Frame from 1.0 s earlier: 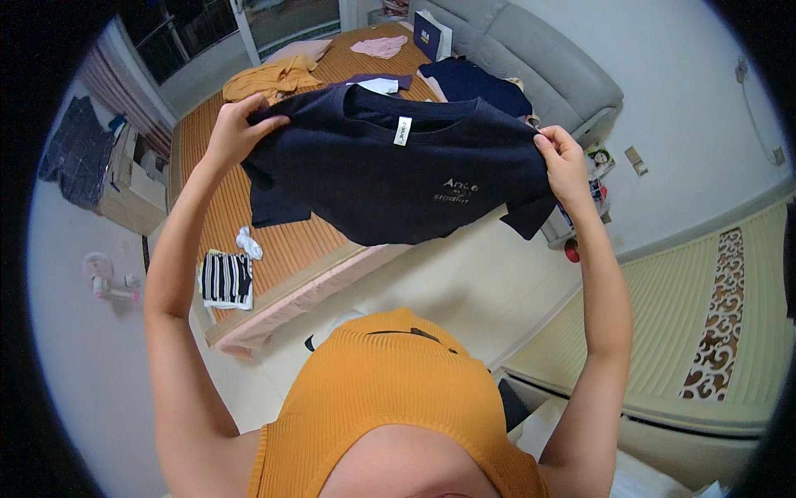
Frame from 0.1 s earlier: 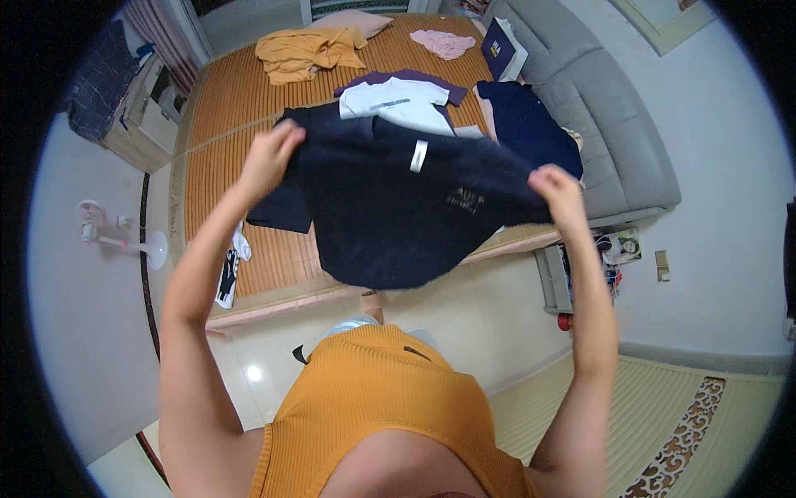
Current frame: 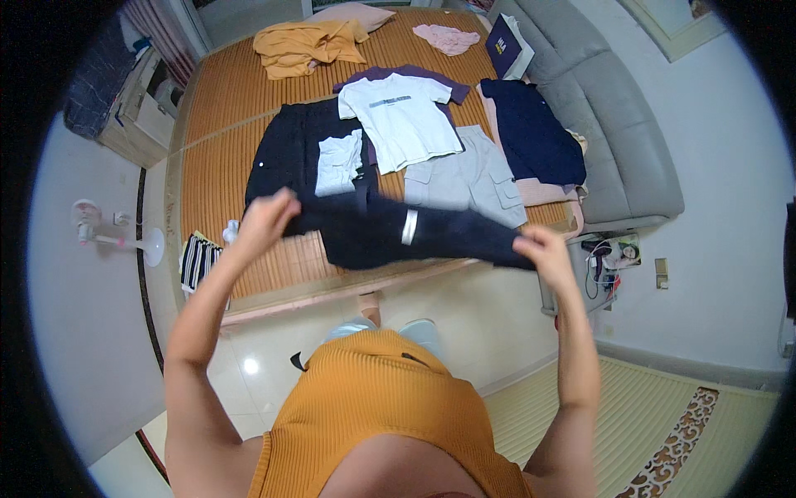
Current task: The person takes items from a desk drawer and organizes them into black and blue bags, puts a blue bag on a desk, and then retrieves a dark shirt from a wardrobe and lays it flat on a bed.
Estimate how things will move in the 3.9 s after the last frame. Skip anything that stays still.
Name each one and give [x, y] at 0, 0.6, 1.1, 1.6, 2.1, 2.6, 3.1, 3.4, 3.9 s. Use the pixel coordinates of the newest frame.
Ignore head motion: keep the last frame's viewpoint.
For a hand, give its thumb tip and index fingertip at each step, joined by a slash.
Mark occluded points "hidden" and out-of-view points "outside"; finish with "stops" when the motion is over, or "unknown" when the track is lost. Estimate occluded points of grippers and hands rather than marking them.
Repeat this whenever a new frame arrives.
dark navy printed T-shirt: [392, 237] [443, 230] [419, 120] [400, 137] [401, 148] [414, 127] [479, 92] [432, 119] [422, 37]
left hand: [296, 209]/[291, 207] [314, 219]/[313, 219] [331, 48]/[322, 44] [361, 184]/[346, 182] [358, 188]/[339, 195] [348, 155]/[344, 154] [294, 116]/[297, 110] [322, 53]/[324, 54] [326, 29]/[327, 29]
right hand: [518, 242]/[519, 243] [553, 234]/[555, 232] [486, 31]/[488, 33] [449, 168]/[453, 166] [454, 176]/[456, 181] [477, 136]/[474, 137] [593, 124]/[584, 116] [508, 62]/[503, 63] [516, 38]/[512, 38]

